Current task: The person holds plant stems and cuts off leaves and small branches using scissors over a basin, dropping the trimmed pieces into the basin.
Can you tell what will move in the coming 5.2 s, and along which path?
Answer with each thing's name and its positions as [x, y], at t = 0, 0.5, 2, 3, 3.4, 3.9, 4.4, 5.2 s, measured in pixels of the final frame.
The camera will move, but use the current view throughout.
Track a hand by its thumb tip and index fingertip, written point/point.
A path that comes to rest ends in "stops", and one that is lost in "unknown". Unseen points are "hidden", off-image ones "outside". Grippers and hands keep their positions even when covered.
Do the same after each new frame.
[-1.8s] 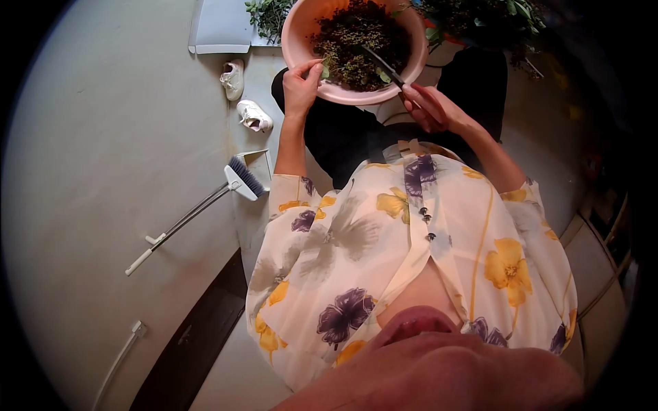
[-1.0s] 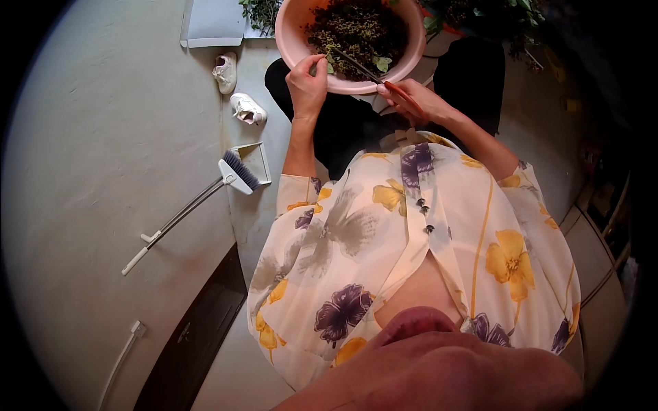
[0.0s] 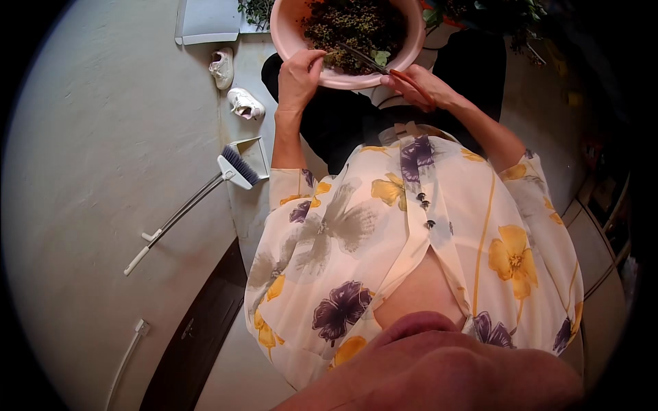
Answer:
red-handled scissors: [386, 71] [424, 43] [381, 75] [382, 75] [381, 73] [383, 75] [385, 78] [409, 59]
small bunch of leafy sprigs: [328, 57] hidden [315, 40] [317, 53] [319, 46] [322, 49] [317, 51] [319, 7]
pale green leafy sprig: [380, 57] [380, 57] [315, 40] [318, 53] [319, 45] [323, 49] [318, 51] hidden
left hand: [321, 56]/[321, 52] [336, 54]/[348, 50] [307, 37]/[314, 35] [309, 43]/[314, 41] [309, 40]/[315, 37] [313, 42]/[320, 41] [309, 45]/[316, 45] [329, 2]/outside
right hand: [382, 75]/[403, 94] [426, 45]/[429, 65] [383, 70]/[397, 99] [383, 70]/[404, 97] [379, 75]/[408, 99] [380, 81]/[408, 95] [383, 81]/[413, 100] [411, 60]/[423, 86]

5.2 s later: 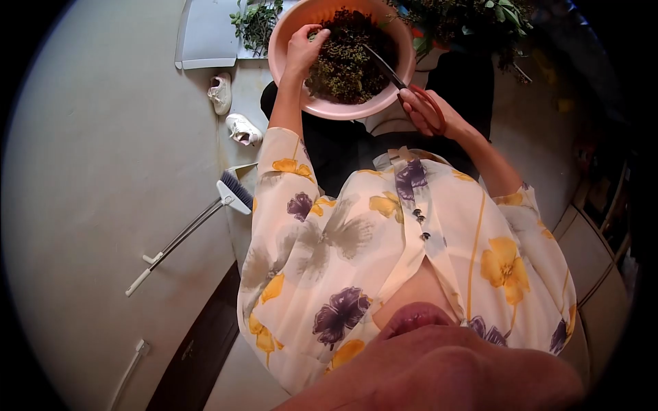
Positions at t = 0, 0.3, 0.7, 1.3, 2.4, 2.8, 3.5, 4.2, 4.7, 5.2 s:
small bunch of leafy sprigs: [314, 35] [327, 33] [305, 40] [277, 73] [321, 57] [319, 56] [321, 49] [292, 61] [325, 63] [318, 72]
left hand: [323, 30]/[320, 24] [337, 30]/[332, 22] [288, 28]/[297, 31] [302, 59]/[298, 65] [332, 52]/[323, 54] [331, 52]/[321, 57] [330, 42]/[326, 48] [308, 54]/[309, 50] [339, 58]/[332, 56] [320, 59]/[319, 59]

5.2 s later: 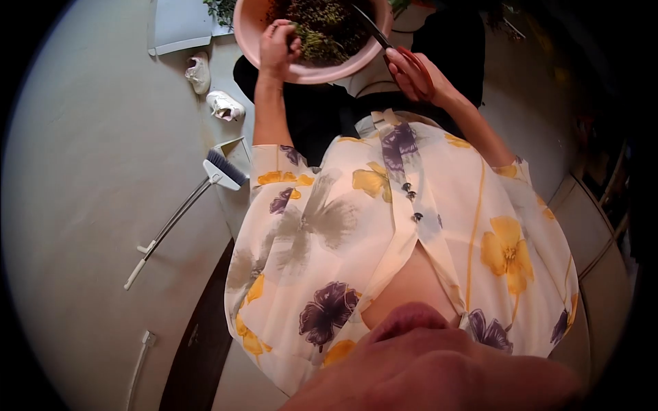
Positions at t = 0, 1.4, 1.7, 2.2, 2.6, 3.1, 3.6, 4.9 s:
red-handled scissors: [388, 46] [389, 42] [390, 41] [387, 45] [389, 46] [390, 46] [388, 45] [361, 60]
small bunch of leafy sprigs: [291, 37] [294, 47] [291, 37] [305, 52] [286, 49] [288, 45] [272, 39] [269, 32]
left hand: [292, 24]/[291, 23] [329, 45]/[339, 38] [304, 32]/[300, 26] [307, 50]/[307, 41] [297, 45]/[295, 41] [305, 44]/[301, 39] [289, 30]/[292, 31] [288, 23]/[295, 26]
right hand: [388, 48]/[398, 74] [393, 45]/[400, 68] [392, 41]/[400, 64] [389, 46]/[400, 71] [390, 49]/[400, 72] [390, 47]/[400, 73] [388, 49]/[398, 71] [361, 57]/[376, 82]

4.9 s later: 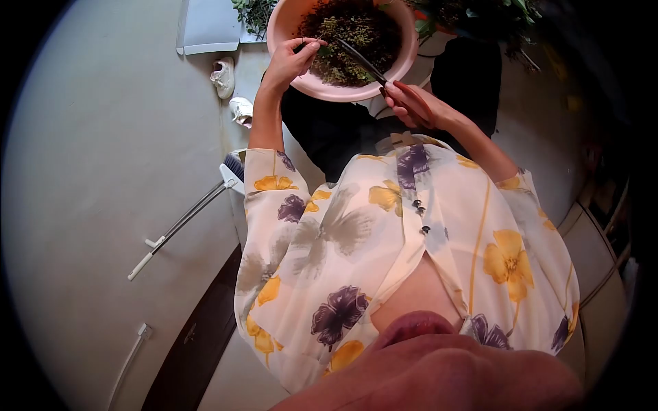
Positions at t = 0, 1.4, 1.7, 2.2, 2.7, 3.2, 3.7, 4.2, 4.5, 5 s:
red-handled scissors: [385, 82] [385, 75] [403, 67] [411, 73] [397, 92] [380, 90] [379, 87] [412, 67] [410, 70] [403, 82]
small bunch of leafy sprigs: [300, 47] [319, 69] [301, 70] [356, 71] [319, 60] [313, 64] [315, 65] [360, 73] [341, 63] [306, 48]
left hand: [319, 41]/[325, 44] [333, 64]/[338, 67] [314, 66]/[321, 67] [356, 69]/[361, 56] [323, 49]/[325, 50] [314, 54]/[317, 54] [314, 56]/[318, 57] [365, 73]/[355, 71] [368, 76]/[365, 73] [316, 41]/[313, 48]
right hand: [385, 80]/[396, 104] [379, 76]/[396, 98] [404, 68]/[410, 88] [411, 73]/[419, 93] [402, 88]/[409, 114] [380, 86]/[396, 113] [381, 85]/[396, 110] [417, 66]/[419, 90] [414, 71]/[416, 94] [408, 79]/[412, 106]

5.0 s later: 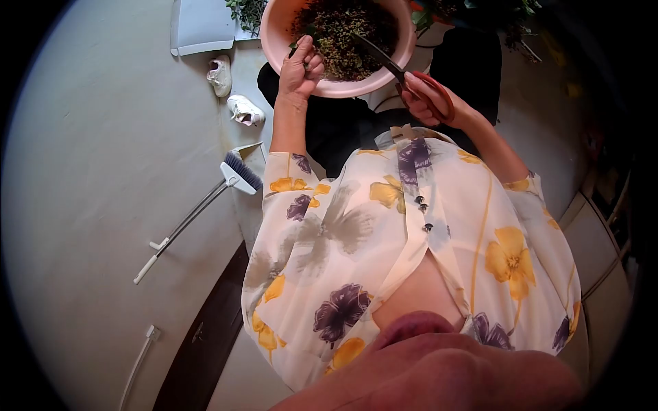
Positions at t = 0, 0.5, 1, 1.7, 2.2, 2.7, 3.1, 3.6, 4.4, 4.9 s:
red-handled scissors: [401, 75] [375, 78] [386, 68] [381, 83] [378, 82] [407, 66] [409, 71] [407, 75] [393, 77] [369, 88]
small bunch of leafy sprigs: [300, 44] [305, 39] [310, 44] [315, 49] [319, 50] [284, 61] [331, 69] [308, 57] [288, 62] [291, 58]
left hand: [310, 36]/[307, 44] [308, 34]/[308, 35] [312, 40]/[317, 43] [317, 42]/[318, 44] [319, 44]/[319, 46] [278, 46]/[288, 51] [333, 65]/[336, 59] [325, 52]/[326, 51] [297, 52]/[305, 46] [302, 48]/[304, 48]
right hand: [405, 71]/[411, 99] [376, 75]/[390, 103] [386, 63]/[393, 91] [381, 79]/[397, 105] [377, 82]/[397, 105] [413, 65]/[413, 91] [415, 71]/[418, 96] [412, 73]/[416, 98] [394, 77]/[403, 99] [372, 82]/[382, 112]

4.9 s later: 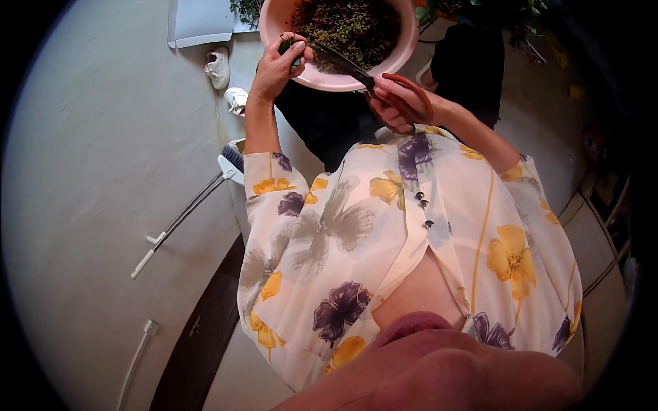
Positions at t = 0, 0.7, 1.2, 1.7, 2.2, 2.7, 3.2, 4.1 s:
red-handled scissors: [370, 82] [366, 79] [388, 65] [389, 69] [391, 67] stops
small bunch of leafy sprigs: [291, 50] [296, 54] [279, 44] [279, 40] [278, 35] hidden hidden [314, 50]
left hand: [302, 41]/[305, 40] [308, 44]/[309, 44] [293, 38]/[292, 44] [300, 41]/[301, 42] [287, 23]/[288, 31] [307, 52]/[308, 53] [303, 48]/[306, 47] [324, 56]/[329, 53]
right hand: [374, 76]/[383, 106] [369, 74]/[382, 103] [396, 68]/[403, 95] [395, 68]/[402, 95] [396, 65]/[402, 93] [396, 67]/[401, 94] [400, 68]/[406, 95] [402, 68]/[404, 94]

